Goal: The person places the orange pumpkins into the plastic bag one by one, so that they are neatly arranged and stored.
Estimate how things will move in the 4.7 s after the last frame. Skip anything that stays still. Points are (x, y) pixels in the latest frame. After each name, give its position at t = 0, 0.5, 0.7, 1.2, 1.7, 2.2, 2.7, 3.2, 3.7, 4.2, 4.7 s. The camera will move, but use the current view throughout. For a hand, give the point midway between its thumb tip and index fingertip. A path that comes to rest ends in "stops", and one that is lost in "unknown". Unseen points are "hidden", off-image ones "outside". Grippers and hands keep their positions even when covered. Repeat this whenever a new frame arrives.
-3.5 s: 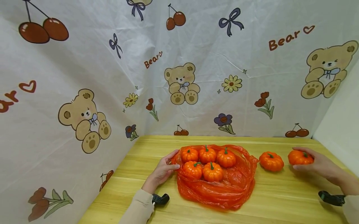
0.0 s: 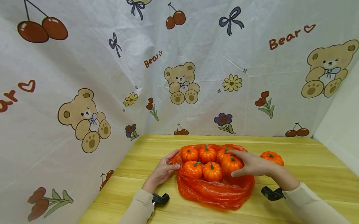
small orange pumpkin: (232, 165) (233, 171) (233, 173) stops
right hand: (231, 165) (234, 172) (235, 174) (236, 173) (243, 160) (256, 152) (266, 149) (270, 155) (270, 158) (270, 158) (269, 154)

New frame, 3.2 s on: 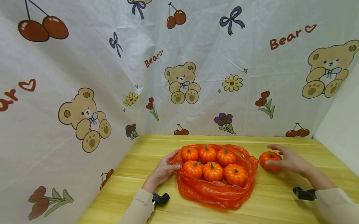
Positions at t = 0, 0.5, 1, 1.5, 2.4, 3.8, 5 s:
small orange pumpkin: (271, 161) (270, 161) (270, 160) (270, 156) (255, 155) (220, 170) (218, 182)
right hand: (270, 156) (270, 158) (270, 158) (269, 154) (251, 154) (219, 170) (217, 184)

